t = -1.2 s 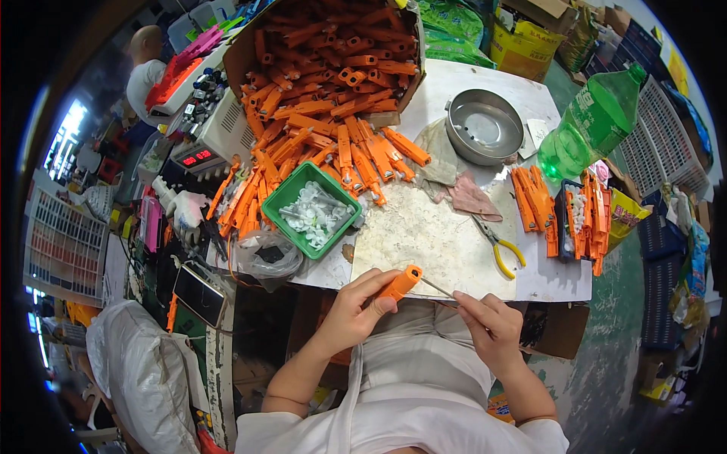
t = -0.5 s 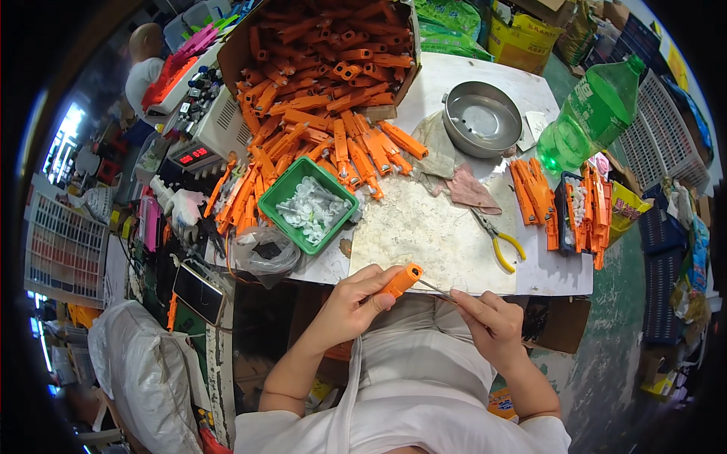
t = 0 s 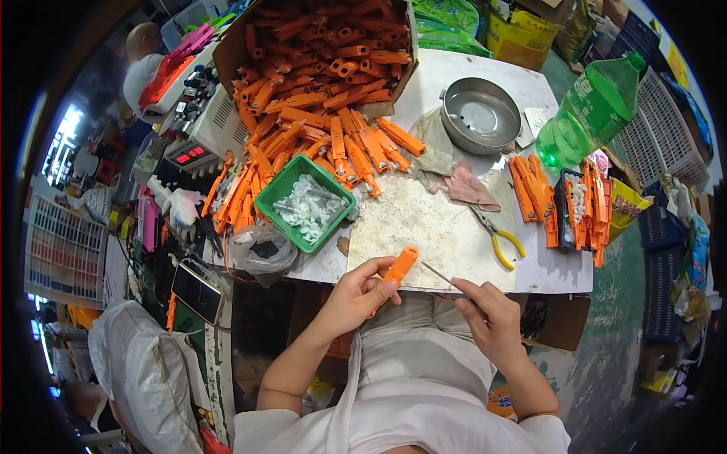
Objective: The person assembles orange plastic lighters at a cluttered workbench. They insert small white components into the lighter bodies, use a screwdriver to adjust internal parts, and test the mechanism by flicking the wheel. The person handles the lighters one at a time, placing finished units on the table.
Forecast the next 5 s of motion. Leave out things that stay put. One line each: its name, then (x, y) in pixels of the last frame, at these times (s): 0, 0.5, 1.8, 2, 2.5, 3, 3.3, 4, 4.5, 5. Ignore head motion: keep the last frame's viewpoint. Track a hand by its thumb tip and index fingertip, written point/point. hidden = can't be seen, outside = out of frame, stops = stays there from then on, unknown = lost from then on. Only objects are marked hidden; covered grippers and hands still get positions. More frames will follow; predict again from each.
orange lighter body: (394, 275) (396, 280) (400, 270) (403, 266) (405, 253) (408, 251) (395, 243) (412, 254) stops
orange lighter cover half: (396, 271) (398, 276) (399, 266) (403, 262) (405, 248) (407, 247) (395, 239) (411, 251) (414, 223) (425, 209)
thin metal screwdriver: (443, 277) (433, 292) (433, 299) (431, 297) (438, 293) (444, 282) (442, 273) (439, 235) hidden hidden
left hand: (398, 285)/(401, 261) (405, 292)/(404, 256) (409, 277)/(405, 250) (412, 273)/(408, 248) (410, 260)/(412, 232) (414, 260)/(414, 235) (401, 246)/(398, 225) (287, 438)/(230, 392) outside outside
right hand: (457, 302)/(454, 284) (452, 307)/(444, 293) (448, 314)/(436, 304) (458, 315)/(440, 299) (457, 307)/(448, 294) (465, 297)/(451, 286) (471, 294)/(457, 272) (430, 268)/(427, 245) (432, 240)/(433, 219) (425, 257)/(430, 238)

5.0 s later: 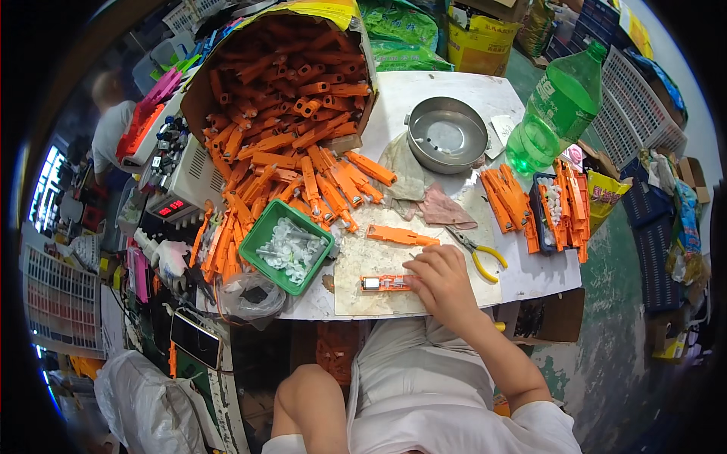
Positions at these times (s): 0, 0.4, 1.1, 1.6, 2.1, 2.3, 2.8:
left hand: outside outside outside outside (389, 315)/(391, 298) (400, 312)/(400, 291) (402, 313)/(401, 291)
right hand: (408, 283)/(410, 265) (405, 296)/(406, 274) (404, 293)/(404, 285) (404, 291)/(403, 284) (414, 293)/(413, 283) (414, 295)/(409, 278) (423, 294)/(421, 275)

